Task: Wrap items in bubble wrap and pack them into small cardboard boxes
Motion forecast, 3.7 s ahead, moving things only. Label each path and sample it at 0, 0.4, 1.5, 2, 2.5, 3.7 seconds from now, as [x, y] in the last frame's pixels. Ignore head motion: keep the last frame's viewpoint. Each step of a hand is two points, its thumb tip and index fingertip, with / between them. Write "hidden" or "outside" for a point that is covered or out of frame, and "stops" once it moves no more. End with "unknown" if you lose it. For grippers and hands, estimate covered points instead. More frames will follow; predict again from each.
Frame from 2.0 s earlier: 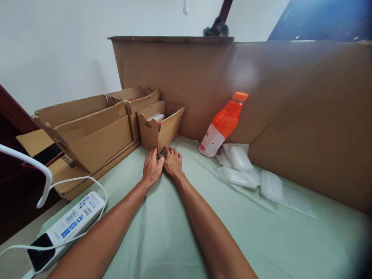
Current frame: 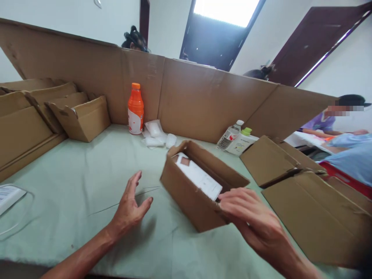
small cardboard box with white carton: [201, 186] [169, 195] [145, 153] stops
bubble wrap pouch: [171, 140] [171, 140] hidden [186, 182] [182, 182] [173, 227]
left hand: [149, 195]/[142, 172] [131, 211]/[129, 191] [129, 172]/[122, 166] [120, 179]/[106, 162] [148, 229]/[159, 215] [158, 235]/[166, 218]
right hand: [224, 210]/[215, 209] [212, 212]/[205, 202] unknown

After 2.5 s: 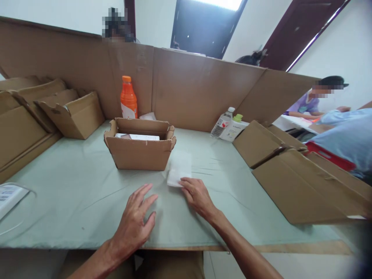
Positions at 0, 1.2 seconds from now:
bubble wrap pouch: [180, 169] [173, 207]
left hand: [150, 210]/[159, 197] [160, 215]/[166, 200]
right hand: [183, 190]/[176, 186] [182, 230]/[177, 217]

